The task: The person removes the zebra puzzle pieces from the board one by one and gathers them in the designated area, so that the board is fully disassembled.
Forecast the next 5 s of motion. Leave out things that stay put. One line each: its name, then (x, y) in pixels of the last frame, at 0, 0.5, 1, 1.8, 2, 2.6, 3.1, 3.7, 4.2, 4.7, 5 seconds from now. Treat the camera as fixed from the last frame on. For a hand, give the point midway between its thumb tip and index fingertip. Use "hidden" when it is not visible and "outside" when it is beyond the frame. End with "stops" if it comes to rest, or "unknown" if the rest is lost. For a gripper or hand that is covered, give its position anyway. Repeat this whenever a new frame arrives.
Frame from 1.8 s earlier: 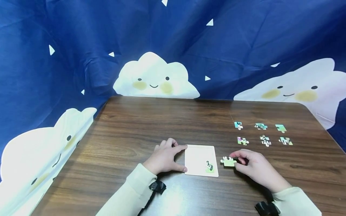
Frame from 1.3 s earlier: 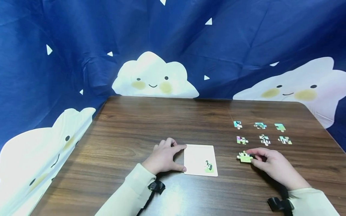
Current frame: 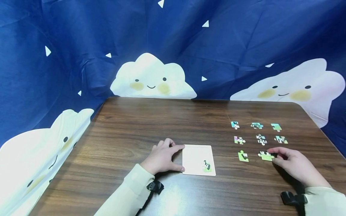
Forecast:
right hand: (273, 153) (274, 150) (255, 149) (223, 160) (220, 160) (228, 157) (213, 166) (212, 168) (212, 167) (211, 167) (212, 164)

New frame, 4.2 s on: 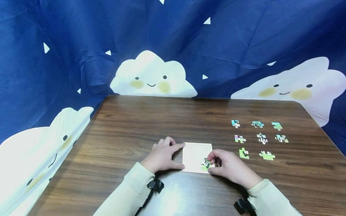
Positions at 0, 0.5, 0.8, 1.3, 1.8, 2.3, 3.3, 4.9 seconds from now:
green corner puzzle piece with zebra stripes: (205, 164) (204, 163) (205, 162) (205, 160) (204, 161) (204, 161) (207, 159) (278, 158)
right hand: (212, 166) (211, 166) (212, 163) (211, 162) (210, 163) (211, 164) (214, 161) (286, 160)

